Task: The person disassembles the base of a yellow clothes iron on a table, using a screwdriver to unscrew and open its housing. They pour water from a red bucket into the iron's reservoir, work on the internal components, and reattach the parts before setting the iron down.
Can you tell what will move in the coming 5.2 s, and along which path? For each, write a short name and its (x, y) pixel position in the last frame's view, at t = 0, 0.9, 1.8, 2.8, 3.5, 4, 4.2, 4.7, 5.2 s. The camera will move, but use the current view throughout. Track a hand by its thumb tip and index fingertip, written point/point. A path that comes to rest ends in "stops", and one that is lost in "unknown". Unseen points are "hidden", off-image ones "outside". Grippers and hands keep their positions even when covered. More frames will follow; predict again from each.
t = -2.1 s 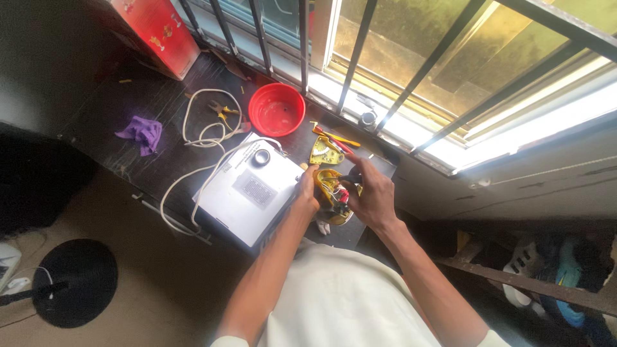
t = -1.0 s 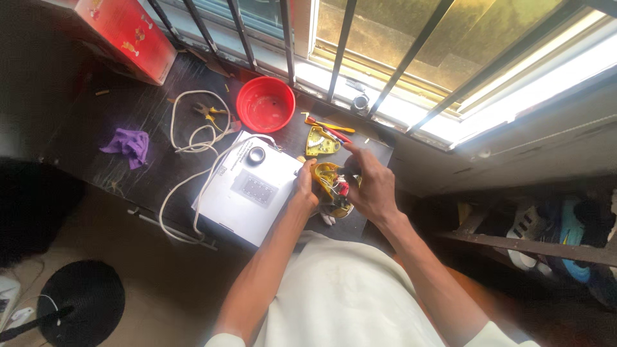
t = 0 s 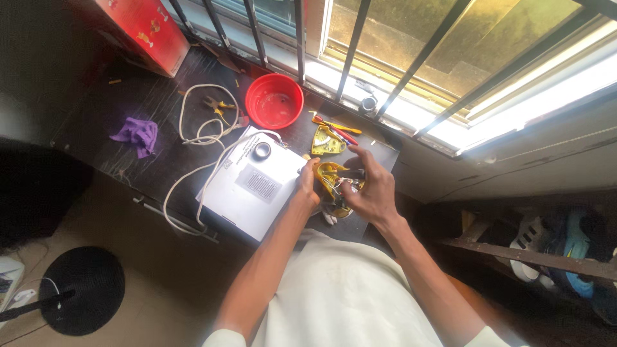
yellow clothes iron: (335, 189) (335, 191) (338, 179) (347, 162) (350, 158) (352, 159) (351, 162) (350, 168) (354, 168)
black-handled screwdriver: (350, 173) (361, 166) (360, 137) (365, 135) (364, 133) (377, 122) (395, 124) (387, 145) (386, 154)
left hand: (319, 156)/(337, 161) (316, 155)/(334, 162) (316, 149)/(328, 156) (325, 133)/(331, 141) (328, 128)/(334, 136) (331, 127)/(345, 133) (330, 129)/(343, 136) (330, 131)/(348, 140) (332, 132)/(339, 139)
right hand: (345, 179)/(350, 149) (351, 167)/(351, 159) (364, 128)/(355, 126) (363, 124)/(356, 121) (360, 125)/(357, 122) (387, 122)/(380, 119) (403, 123)/(396, 122) (396, 137)/(387, 141) (398, 144)/(390, 150)

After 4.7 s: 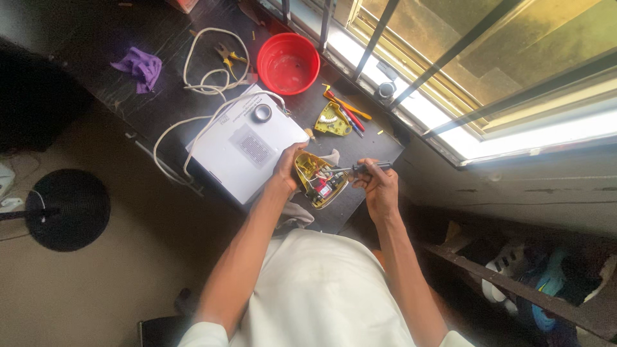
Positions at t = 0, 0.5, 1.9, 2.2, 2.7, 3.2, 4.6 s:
yellow clothes iron: (320, 179) (324, 181) (261, 143) (264, 140) (270, 131) (266, 131) (257, 117)
black-handled screwdriver: (359, 168) (358, 175) (329, 157) (339, 152) (343, 151) (328, 149) (318, 129)
left hand: (306, 138)/(326, 149) (307, 140)/(316, 147) (274, 128)/(270, 136) (278, 122)/(270, 135) (295, 131)/(280, 134) (284, 129)/(278, 122) (283, 120)/(268, 120)
right hand: (370, 162)/(361, 163) (373, 168)/(363, 171) (333, 158)/(331, 152) (342, 145)/(339, 147) (345, 151)/(344, 146) (328, 154)/(329, 146) (317, 128)/(317, 124)

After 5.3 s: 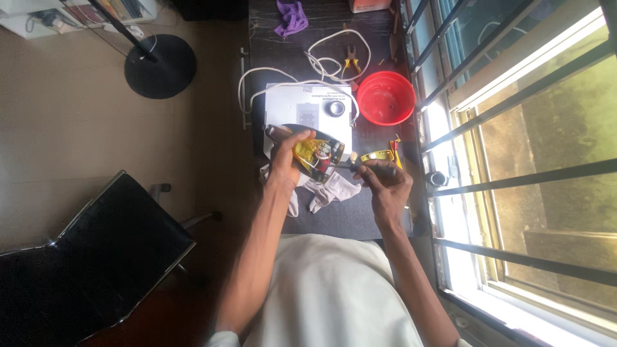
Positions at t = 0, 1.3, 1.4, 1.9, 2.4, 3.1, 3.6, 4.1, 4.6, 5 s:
yellow clothes iron: (308, 151) (315, 140) (315, 139) (321, 139) (326, 134) (323, 122) (324, 114) (331, 120) (331, 131) (335, 110)
black-handled screwdriver: (358, 168) (326, 116) (327, 113) (336, 109) (343, 102) (343, 76) (353, 59) (368, 71) (362, 111) (373, 111)
left hand: (306, 133)/(309, 130) (314, 96)/(318, 107) (314, 98)/(315, 107) (322, 97)/(320, 107) (330, 90)/(330, 104) (335, 76)/(335, 94) (341, 69)/(341, 92) (349, 78)/(350, 98) (354, 113)/(345, 129) (324, 114)/(298, 71)
right hand: (362, 168)/(367, 162) (324, 120)/(326, 103) (325, 114)/(328, 102) (337, 110)/(336, 96) (351, 104)/(354, 94) (345, 78)/(335, 70) (356, 62)/(344, 55) (378, 59)/(373, 67) (350, 128)/(354, 114) (356, 116)/(363, 106)

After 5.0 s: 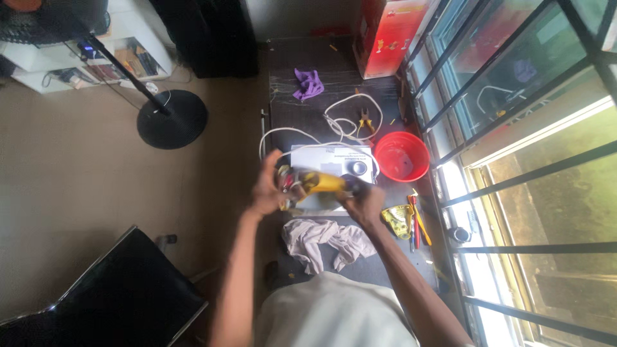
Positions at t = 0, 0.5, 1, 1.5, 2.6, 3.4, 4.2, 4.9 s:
yellow clothes iron: (316, 187) (351, 182) (353, 173) (373, 173) (365, 173) (357, 171) (351, 165) (351, 163)
black-handled screwdriver: (355, 186) (398, 198) (389, 199) (402, 202) (391, 199) (383, 198) (382, 191) (379, 187)
left hand: (304, 194)/(278, 149) (346, 197)/(338, 150) (350, 189)/(352, 137) (362, 188)/(375, 138) (361, 191)/(366, 139) (353, 189)/(357, 137) (345, 180)/(349, 130) (342, 180)/(349, 129)
right hand: (338, 191)/(345, 180) (429, 202)/(402, 197) (402, 201)/(403, 196) (400, 204)/(405, 199) (399, 200)/(398, 209) (398, 189)/(396, 205) (378, 193)/(392, 187) (384, 187)/(394, 187)

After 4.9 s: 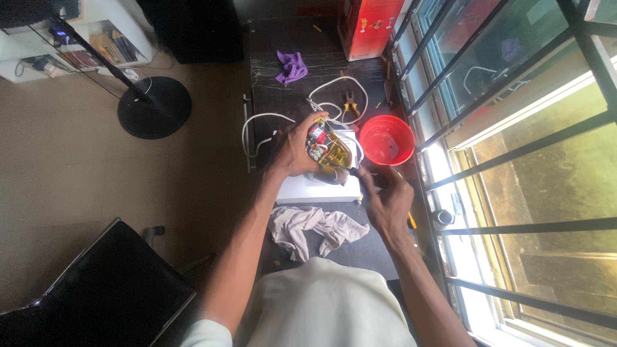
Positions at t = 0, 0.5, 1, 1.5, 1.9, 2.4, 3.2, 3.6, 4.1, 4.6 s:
black-handled screwdriver: (357, 173) (361, 173) (362, 172) (362, 172) (366, 171) stops
right hand: (361, 172)/(372, 172) (364, 181)/(372, 167) (372, 172)/(376, 170) (378, 167)/(375, 174) (370, 177)/(378, 168) (372, 178)/(378, 172) (370, 176)/(377, 169) (376, 170)/(381, 170) (383, 168)/(383, 182) (372, 170)/(381, 167)

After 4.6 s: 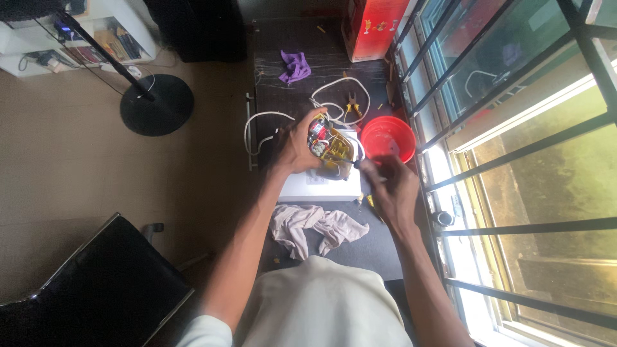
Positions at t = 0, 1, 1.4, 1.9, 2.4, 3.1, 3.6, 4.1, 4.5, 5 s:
yellow clothes iron: (330, 145) (321, 147) (321, 156) (335, 161) (355, 154) (360, 151) (360, 151) (354, 153) (360, 153) (372, 152)
black-handled screwdriver: (361, 165) (351, 166) (355, 180) (365, 181) (392, 172) (400, 165) (394, 165) (390, 172) (389, 169) (410, 168)
left hand: (326, 161)/(326, 108) (314, 161)/(315, 108) (322, 172)/(317, 115) (332, 173)/(330, 119) (354, 169)/(349, 116) (359, 168)/(350, 117) (369, 170)/(348, 113) (361, 172)/(345, 114) (370, 174)/(349, 115) (387, 174)/(356, 117)
right hand: (364, 165)/(373, 162) (353, 173)/(375, 148) (369, 174)/(379, 174) (366, 190)/(391, 159) (393, 174)/(413, 140) (397, 170)/(406, 155) (396, 168)/(422, 148) (397, 171)/(418, 156) (395, 168)/(415, 154) (414, 168)/(431, 152)

